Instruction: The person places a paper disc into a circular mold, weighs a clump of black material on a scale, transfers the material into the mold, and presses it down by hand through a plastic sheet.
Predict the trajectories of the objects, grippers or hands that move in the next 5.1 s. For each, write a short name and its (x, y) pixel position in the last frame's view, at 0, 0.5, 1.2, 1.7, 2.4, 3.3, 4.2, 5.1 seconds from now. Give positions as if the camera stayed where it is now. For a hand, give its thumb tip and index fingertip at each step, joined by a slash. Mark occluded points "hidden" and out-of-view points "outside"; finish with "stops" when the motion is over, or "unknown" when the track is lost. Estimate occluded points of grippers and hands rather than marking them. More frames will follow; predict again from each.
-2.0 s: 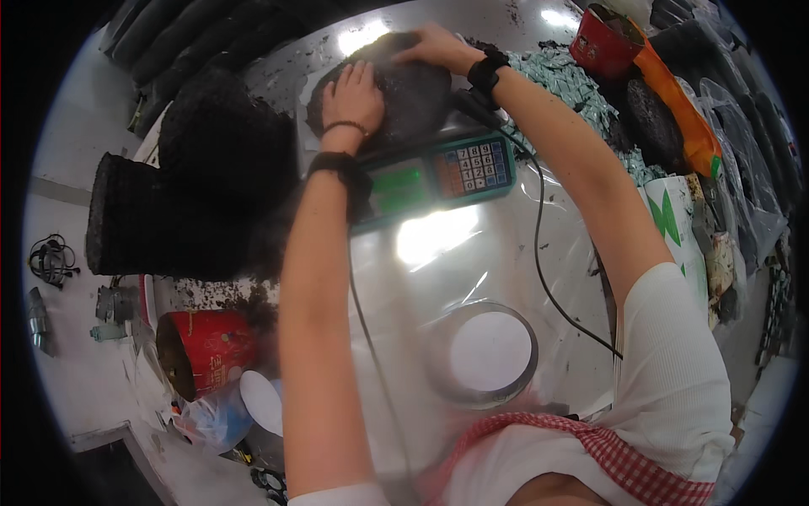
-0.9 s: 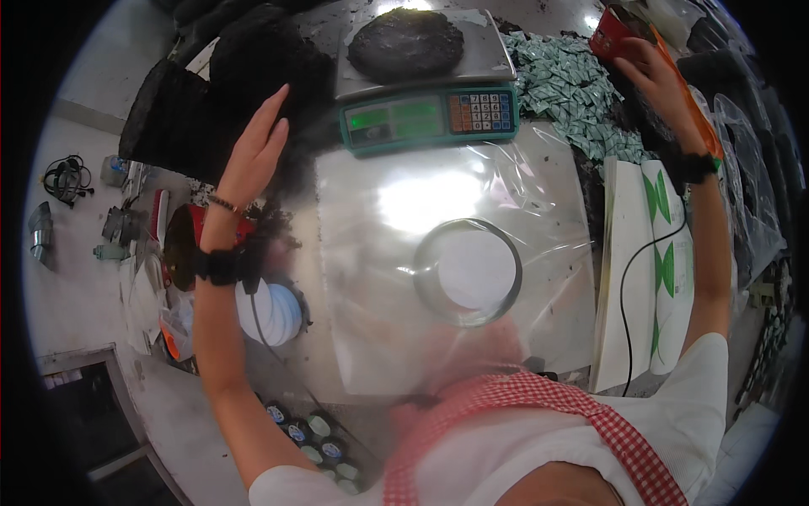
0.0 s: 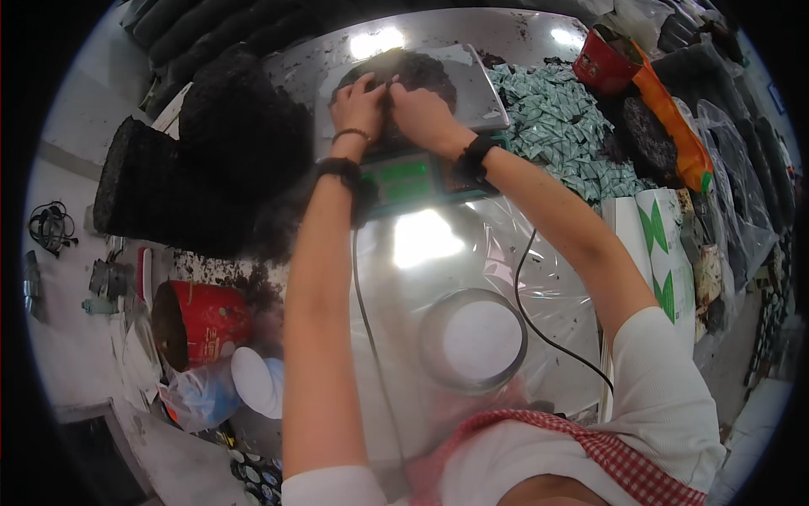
round black seaweed cake: (398, 86) (398, 86) (398, 86) (388, 82) (515, 355) (476, 331) (491, 357) hidden
round black seaweed cake: hidden hidden hidden hidden (416, 193) (416, 193) (431, 121) (502, 439)
black seaweed piece: (407, 108) (606, 99) hidden hidden hidden hidden hidden hidden
left hand: (379, 97)/(391, 77) (366, 83)/(375, 69) (355, 353)/(352, 328) (522, 376)/(534, 337) (452, 351)/(434, 320) (467, 351)/(458, 297) (497, 403)/(489, 396) (480, 380)/(482, 346)
right hand: (395, 108)/(396, 94) (616, 84)/(617, 96) (466, 147)/(450, 96) (394, 110)/(383, 88) (579, 338)/(572, 309) (493, 352)/(474, 298) (426, 146)/(418, 131) (505, 394)/(487, 390)

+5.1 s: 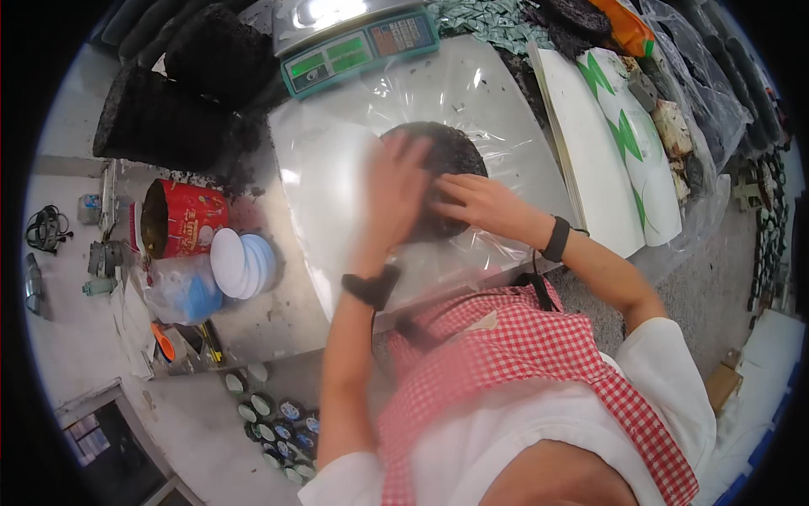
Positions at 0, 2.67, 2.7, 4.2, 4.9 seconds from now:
round black seaweed cake: (431, 178) (442, 154) (443, 155) (456, 133) (444, 141)
clear plastic sheet: (411, 183) (412, 184) (410, 193) (440, 176) (458, 187)
left hand: (423, 179)/(418, 146) (414, 262)/(427, 246) (434, 281)/(445, 262) (463, 171)/(460, 139) (455, 169)/(445, 137)
right hand: (461, 210)/(439, 202) (422, 208)/(399, 177) (427, 202)/(405, 171) (473, 203)/(468, 183) (497, 55)/(496, 50)

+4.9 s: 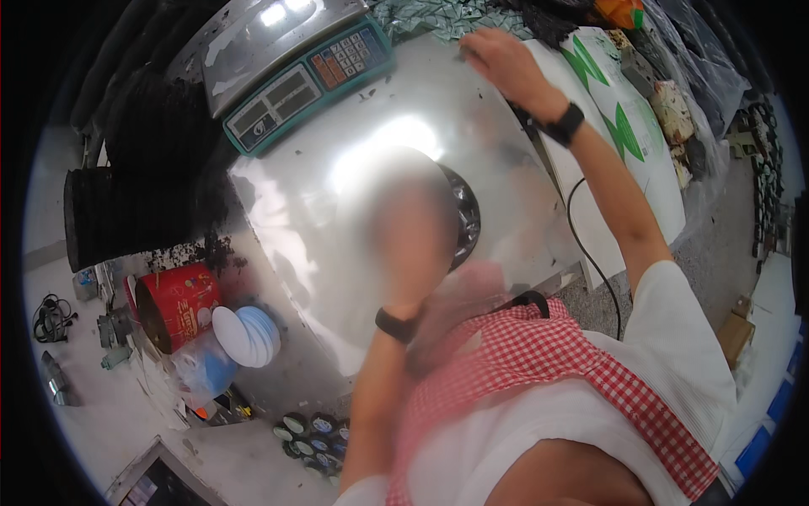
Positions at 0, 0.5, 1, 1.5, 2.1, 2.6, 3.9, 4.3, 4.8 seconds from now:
metal ring mold: (427, 220) (427, 220) (427, 220) (427, 220) (427, 220) (427, 220) (404, 235) (527, 161) (475, 163)
round black seaweed cake: (423, 218) (413, 236) (411, 213) (419, 215) (415, 222) hidden hidden hidden hidden
clear plastic sheet: (449, 218) hidden hidden hidden (428, 224) hidden hidden hidden hidden
small green desiccant packet: (463, 53) hidden hidden hidden (427, 213) hidden hidden hidden hidden
round green and white label: hidden (644, 125) (627, 114) (645, 125) (495, 177) (408, 225) (406, 239) (409, 257) hidden
left hand: (442, 212)/(425, 178) (443, 226)/(434, 190) (421, 209)/(418, 181) (418, 215)/(414, 185) (431, 219)/(411, 183) (446, 241)/(427, 200) (437, 240)/(426, 209) (439, 231)/(428, 194) (386, 318)/(387, 293)
right hand: (473, 62)/(470, 56) (603, 147)/(606, 138) (612, 136)/(617, 134) (636, 127)/(636, 126) (538, 195)/(520, 179) (436, 245)/(414, 214) (434, 204)/(440, 199) (577, 163)/(583, 170) (523, 236)/(518, 206)

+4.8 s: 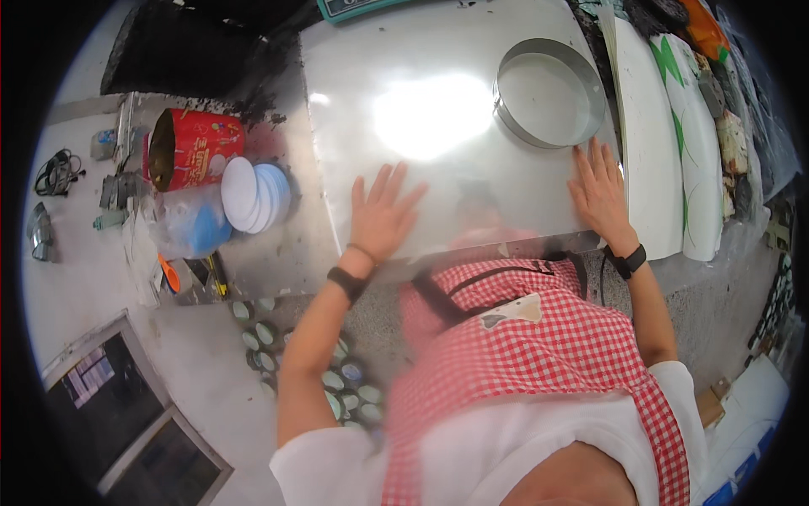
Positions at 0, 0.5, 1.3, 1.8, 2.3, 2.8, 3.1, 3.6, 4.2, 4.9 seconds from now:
metal ring mold: (550, 94) (547, 97) (462, 106) stops
clear plastic sheet: (449, 139) (449, 156) (466, 148) (457, 130) stops
white paper disc with blue print: hidden hidden hidden hidden hidden hidden (253, 134) (467, 94) (462, 101) (462, 101)
round black seaweed cake: hidden hidden hidden outside outside (630, 5) stops
round black seaweed cake: hidden hidden hidden hidden hidden outside outside (697, 18) (624, 81) (494, 20)
left hand: (412, 216)/(423, 190) (419, 248)/(411, 239) (410, 195)/(399, 188) (245, 186)/(243, 188) (254, 189)/(237, 198) (238, 186)/(230, 191) (248, 106)/(241, 105) (507, 94)/(522, 65) (580, 95)/(601, 83) (429, 5)/(445, 2)
right hand: (576, 180)/(580, 147) (545, 156)/(547, 142) (477, 216)/(467, 196) (638, 126)/(633, 110) outside (643, 7)/outside outside (730, 66)/(724, 52) (709, 139)/(704, 123) (616, 58)/(614, 30)

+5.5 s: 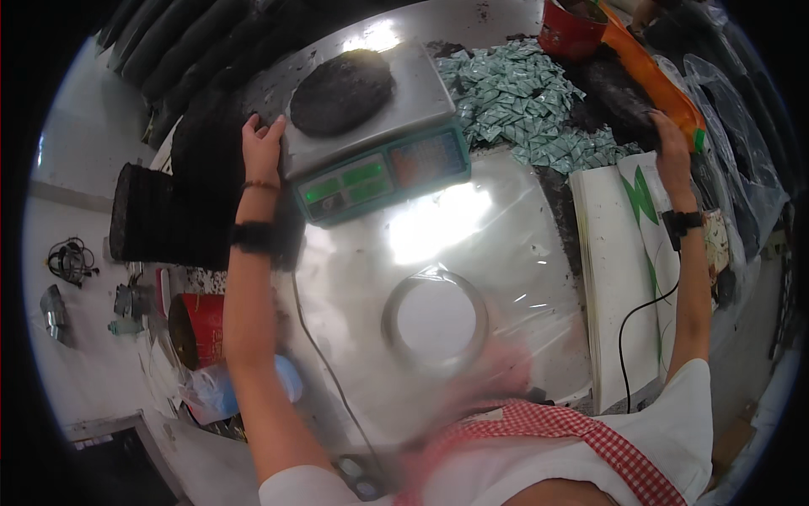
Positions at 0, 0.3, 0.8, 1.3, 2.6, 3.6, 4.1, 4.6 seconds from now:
round black seaweed cake: (619, 108) (610, 71) hidden hidden hidden hidden hidden hidden
round black seaweed cake: (341, 92) (341, 92) (341, 92) (341, 92) (341, 92) (341, 92) (339, 83) (350, 52)
left hand: (283, 113)/(260, 113) (267, 279)/(244, 250) (319, 351)/(301, 329) (455, 343)/(454, 310) (468, 346)/(470, 314) (483, 337)/(485, 303) (490, 329)/(488, 290) (483, 326)/(482, 291)
right hand: (670, 134)/(659, 107) (632, 61)/(628, 50) (360, 33)/(386, 17) (442, 49)/(442, 32) (573, 47)/(566, 29) (405, 82)/(383, 45) (364, 102)/(337, 70) (406, 54)/(377, 24)

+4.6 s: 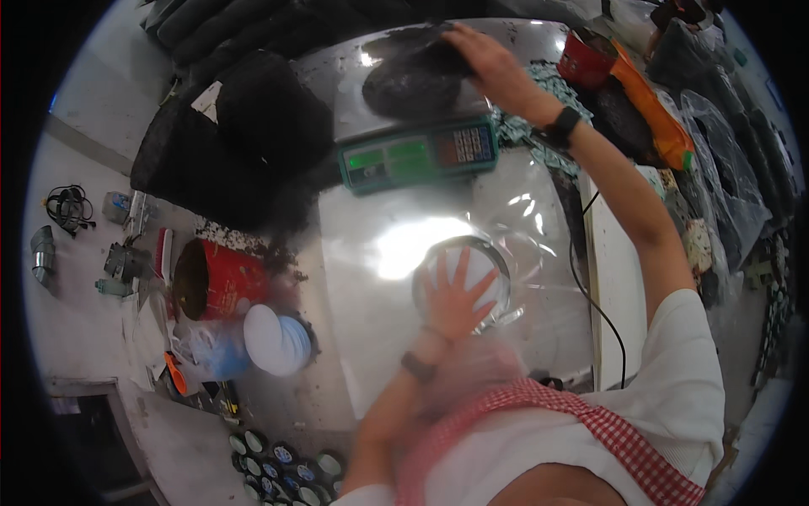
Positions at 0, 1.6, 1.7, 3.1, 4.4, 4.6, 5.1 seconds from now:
clear plastic sheet: (455, 278) (455, 278) (455, 278) (455, 278) (426, 293) (419, 294) (404, 309)
round black seaweed cake: (423, 53) (463, 285) (462, 290) hidden hidden hidden hidden
round black seaweed cake: (410, 94) (410, 94) (410, 94) (449, 301) (465, 294) (464, 287) (467, 301)
left hand: (491, 304)/(493, 270) (478, 339)/(470, 329) (477, 342)/(469, 333) (478, 318)/(482, 290) (464, 310)/(467, 295) (444, 340)/(455, 331) (460, 400)/(471, 378)
right hand: (466, 63)/(452, 37) (473, 208)/(466, 177) (461, 181)/(456, 151) (519, 300)/(532, 274) (457, 307)/(456, 275) (460, 306)/(458, 281) (463, 310)/(454, 281)

